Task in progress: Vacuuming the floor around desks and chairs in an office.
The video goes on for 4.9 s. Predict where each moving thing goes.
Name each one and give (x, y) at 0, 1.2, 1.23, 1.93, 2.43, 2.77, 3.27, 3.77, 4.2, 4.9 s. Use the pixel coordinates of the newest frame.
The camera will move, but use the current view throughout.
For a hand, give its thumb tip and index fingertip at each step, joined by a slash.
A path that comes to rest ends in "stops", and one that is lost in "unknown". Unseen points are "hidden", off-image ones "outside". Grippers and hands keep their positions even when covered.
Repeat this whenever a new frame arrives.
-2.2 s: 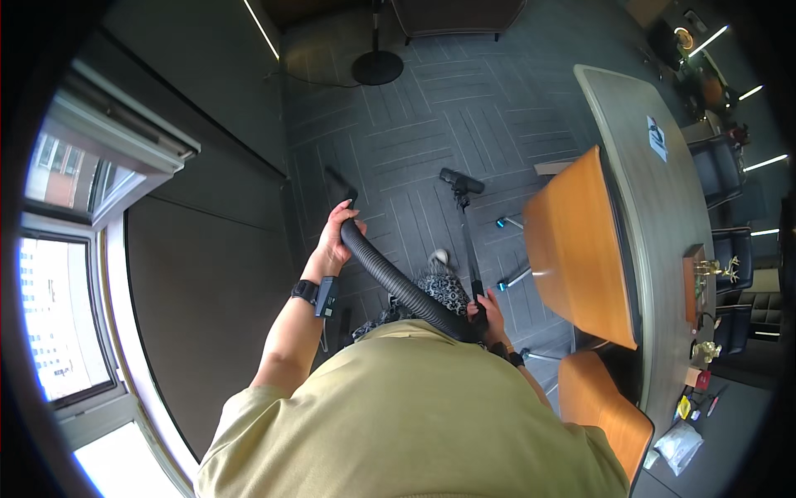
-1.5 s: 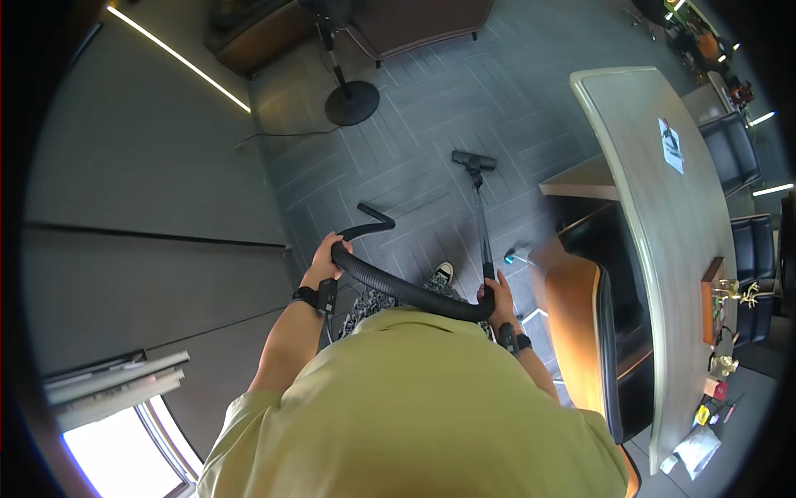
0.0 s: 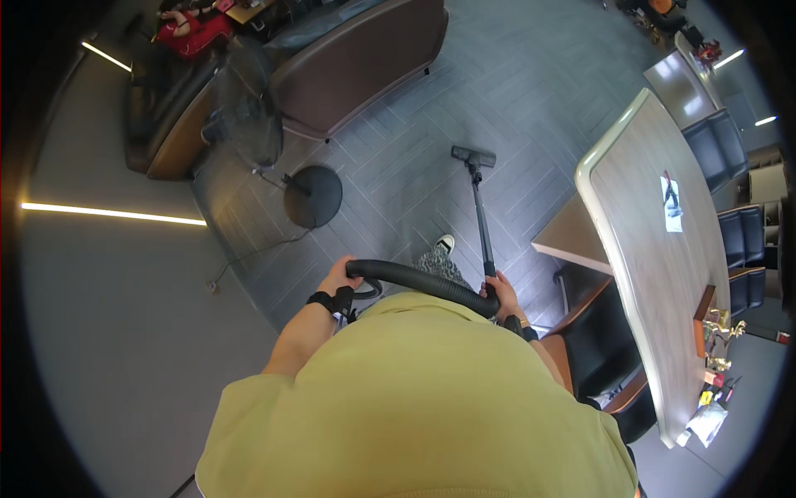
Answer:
vacuum cleaner wand with black hose and floor head: (483, 228) (511, 86) (511, 85) (534, 45) (537, 30) (539, 13) (538, 1) outside outside outside
left hand: (359, 267)/(356, 264) (410, 95)/(410, 88) (412, 98)/(413, 87) (450, 47)/(451, 40) (471, 31)/(473, 25) (482, 9)/(482, 6) outside outside outside outside
right hand: (489, 279)/(495, 270) (518, 121)/(520, 124) (518, 118)/(521, 122) (543, 66)/(543, 69) (550, 52)/(551, 52) (551, 31)/(552, 33) (552, 21)/(552, 23) outside/(548, 1) outside outside

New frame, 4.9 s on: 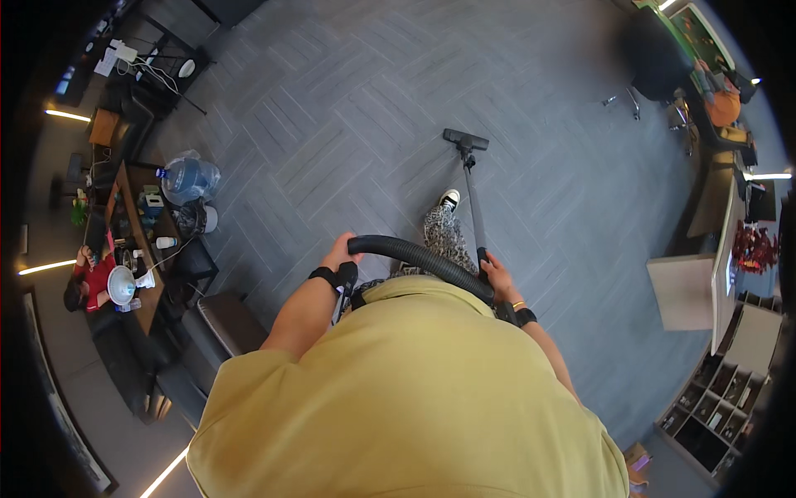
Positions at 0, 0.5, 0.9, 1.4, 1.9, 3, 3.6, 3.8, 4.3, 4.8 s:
vacuum cleaner wand with black hose and floor head: (476, 214) (491, 137) (506, 108) (500, 53) (504, 24) outside outside outside outside outside
left hand: (362, 248)/(358, 241) (375, 175)/(371, 166) (390, 116)/(389, 123) (408, 49)/(408, 49) (408, 38)/(407, 38) outside outside outside outside outside
right hand: (483, 262)/(483, 252) (504, 179)/(503, 174) (513, 145)/(512, 142) (510, 86)/(509, 88) (510, 40)/(510, 43) outside outside outside outside outside

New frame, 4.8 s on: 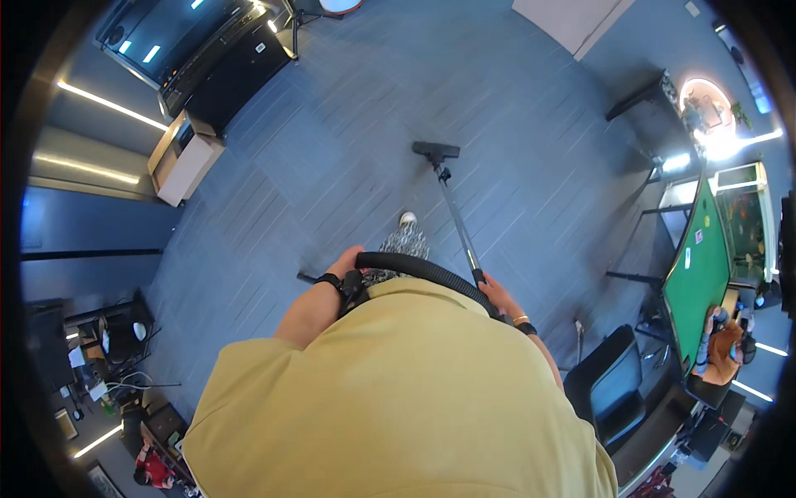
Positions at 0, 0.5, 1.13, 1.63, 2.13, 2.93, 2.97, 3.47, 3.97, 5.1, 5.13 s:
vacuum cleaner wand with black hose and floor head: (460, 227) (460, 155) (477, 80) (480, 50) (459, 17) outside outside outside outside outside outside
left hand: (367, 262)/(365, 256) (361, 180)/(361, 184) (380, 108)/(382, 114) (401, 85)/(403, 92) (407, 55)/(403, 59) (415, 6)/(402, 13) (415, 4)/(403, 8) (437, 1)/(430, 8) (518, 27)/(508, 28) outside outside
right hand: (480, 282)/(480, 272) (486, 198)/(481, 197) (501, 108)/(499, 110) (511, 64)/(508, 65) (500, 25)/(495, 25) outside outside outside outside outside outside

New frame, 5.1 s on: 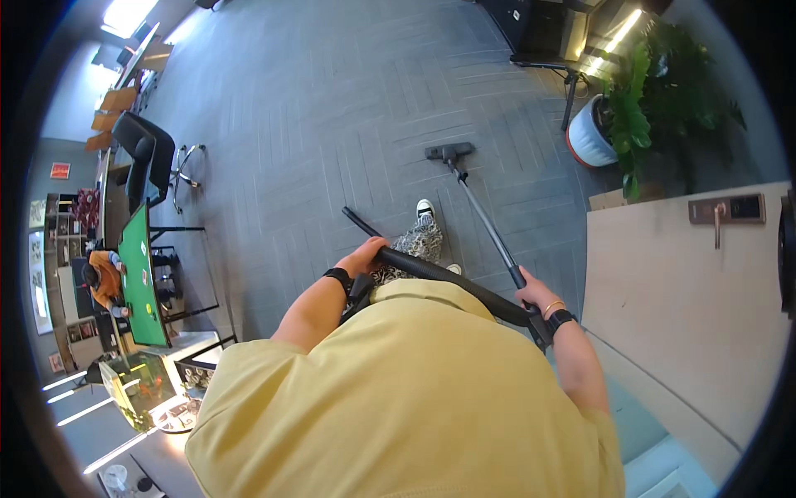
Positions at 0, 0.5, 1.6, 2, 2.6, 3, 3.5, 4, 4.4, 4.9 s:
vacuum cleaner wand with black hose and floor head: (489, 225) (472, 159) (450, 47) (434, 36) (395, 5) outside outside outside outside outside
left hand: (388, 241)/(390, 243) (386, 198)/(391, 205) (373, 103)/(378, 109) (368, 93)/(375, 95) (341, 54)/(348, 59) (336, 52)/(342, 55) (327, 22)/(333, 22) (323, 17)/(327, 18) (309, 8)/(315, 8) (301, 4)/(306, 3)
right hand: (521, 297)/(523, 268) (517, 206)/(513, 197) (485, 66)/(480, 67) (466, 49)/(465, 51) (426, 11)/(425, 14) outside/(410, 2) outside outside outside outside

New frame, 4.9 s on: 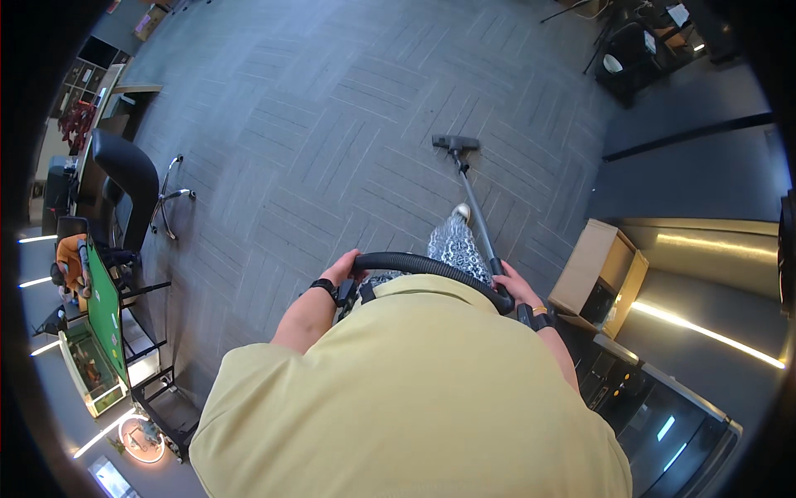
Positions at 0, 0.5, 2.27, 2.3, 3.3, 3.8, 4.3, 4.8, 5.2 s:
vacuum cleaner wand with black hose and floor head: (479, 218) (495, 141) outside outside outside outside outside outside outside
left hand: (359, 254)/(366, 268) (375, 178)/(383, 190) (371, 44)/(378, 50) (371, 38)/(378, 45) outside outside outside outside outside
right hand: (494, 278)/(495, 261) (514, 193)/(512, 182) (475, 18)/(474, 19) (475, 14)/(473, 15) outside outside outside outside outside

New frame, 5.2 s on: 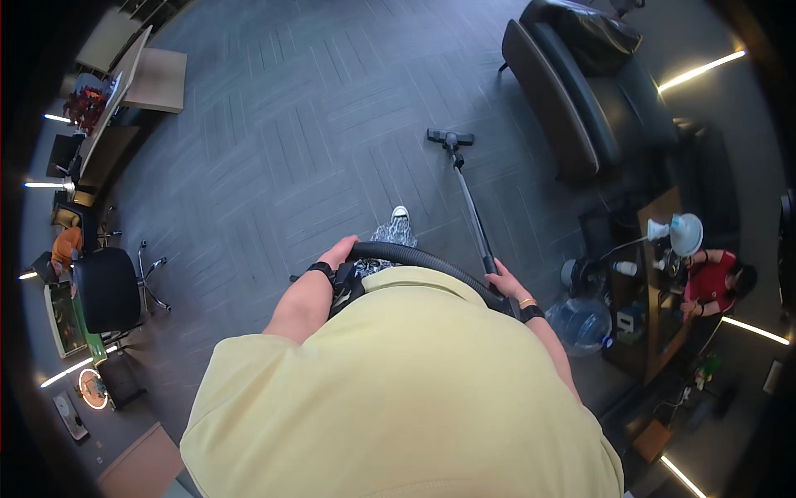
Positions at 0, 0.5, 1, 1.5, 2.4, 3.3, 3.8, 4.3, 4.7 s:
vacuum cleaner wand with black hose and floor head: (474, 214) (470, 150) (469, 84) (475, 50) outside outside outside outside outside
left hand: (357, 238)/(362, 247) (347, 201)/(352, 209) (353, 139)/(358, 147) (374, 90)/(376, 95) (357, 29)/(362, 32) outside outside outside outside
right hand: (487, 276)/(492, 258) (490, 206)/(493, 188) (493, 129)/(494, 117) (503, 89)/(501, 82) (466, 17)/(467, 16) outside outside outside outside

